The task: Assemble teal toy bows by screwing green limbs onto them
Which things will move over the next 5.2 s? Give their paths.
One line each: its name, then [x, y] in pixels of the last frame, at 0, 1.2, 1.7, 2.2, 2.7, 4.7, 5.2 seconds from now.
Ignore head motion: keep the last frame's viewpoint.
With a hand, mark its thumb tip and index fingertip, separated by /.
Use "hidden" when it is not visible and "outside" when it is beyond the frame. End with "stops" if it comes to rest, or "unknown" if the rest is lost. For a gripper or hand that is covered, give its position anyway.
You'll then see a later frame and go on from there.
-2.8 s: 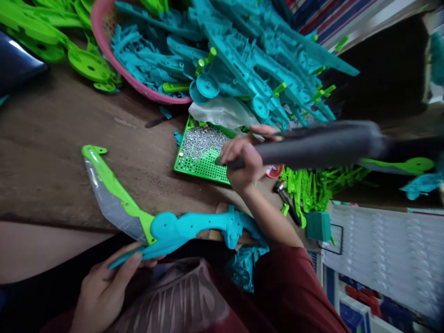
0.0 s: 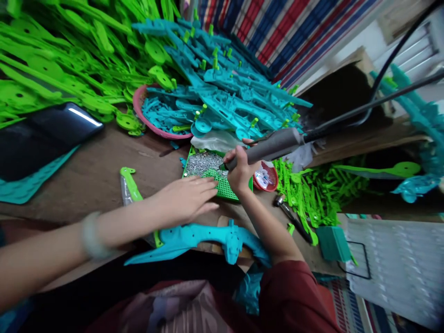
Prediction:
gray electric screwdriver: [267, 149] [260, 158] [253, 227] [258, 232] [265, 240] [222, 251] [263, 157]
teal toy bow with green limbs: [229, 239] [229, 239] [179, 247] [182, 246] [192, 226] [173, 239] hidden
right hand: [238, 145]/[241, 141] [232, 155]/[237, 151] [175, 241]/[187, 204] unknown

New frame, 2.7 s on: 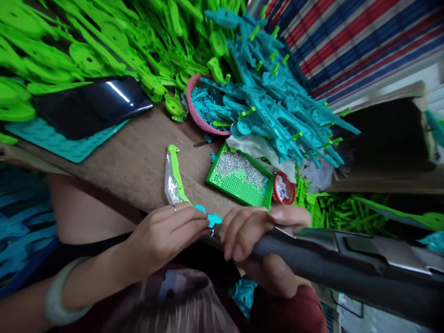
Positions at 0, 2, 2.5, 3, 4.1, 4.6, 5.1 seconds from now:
gray electric screwdriver: [333, 262] [270, 257] [299, 169] [297, 167] hidden [375, 217] [375, 217]
teal toy bow with green limbs: [212, 220] [190, 222] hidden hidden [234, 246] [252, 251] [238, 238]
left hand: [201, 230]/[209, 227] [177, 224]/[171, 232] unknown
right hand: [271, 273]/[262, 227] [194, 237]/[209, 221] [272, 158]/[273, 152] [272, 158]/[268, 157] unknown

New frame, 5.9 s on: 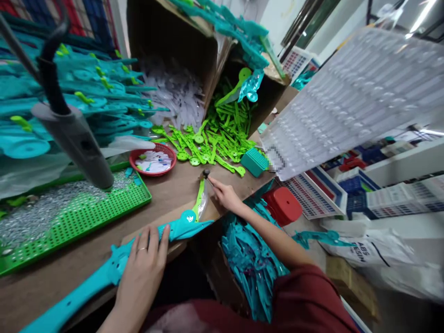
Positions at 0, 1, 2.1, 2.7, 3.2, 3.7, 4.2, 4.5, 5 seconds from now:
teal toy bow with green limbs: [128, 259] outside outside [77, 303] [103, 279] [103, 283] stops
black-handled hammer: [216, 189] [120, 256] outside stops
right hand: [218, 185]/[212, 174] [108, 292]/[34, 312] outside [163, 163]/[165, 165] [157, 161]/[155, 164] [161, 162]/[158, 160] [168, 229]/[170, 232] [172, 232]/[170, 235] [171, 238]/[170, 238]

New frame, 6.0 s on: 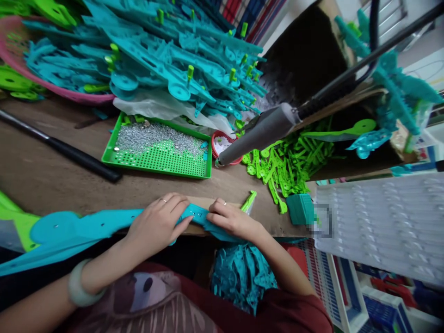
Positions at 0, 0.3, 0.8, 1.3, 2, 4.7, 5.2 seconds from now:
teal toy bow with green limbs: [158, 219] [159, 219] [158, 216] [168, 199] [155, 182] hidden hidden
left hand: [191, 216]/[189, 206] [191, 215]/[189, 206] [179, 241]/[195, 219] [192, 217]/[200, 201] [202, 203]/[203, 195] unknown
right hand: [211, 220]/[208, 220] [210, 221]/[206, 221] [206, 223]/[203, 222] [240, 229]/[240, 213] [267, 210]/[266, 195] [242, 260]/[245, 256] [273, 293]/[278, 293]

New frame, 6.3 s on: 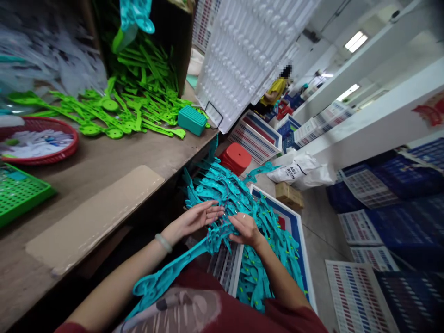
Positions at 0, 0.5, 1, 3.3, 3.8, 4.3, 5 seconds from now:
teal bow half-shell with wires: [214, 240] [194, 231] [187, 213] [63, 223] stops
left hand: [212, 202]/[215, 203] [180, 214]/[180, 208] outside/[8, 214] unknown
right hand: [228, 235]/[226, 218] [212, 224]/[203, 211] [203, 217]/[192, 204] unknown

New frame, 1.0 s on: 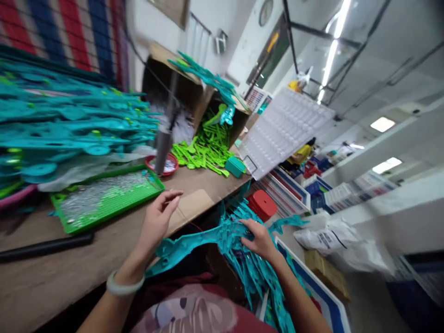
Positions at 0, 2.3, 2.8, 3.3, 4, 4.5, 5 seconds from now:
teal bow half-shell with wires: [228, 234] [157, 212] stops
green plastic bow limb: hidden hidden hidden hidden outside outside [137, 222]

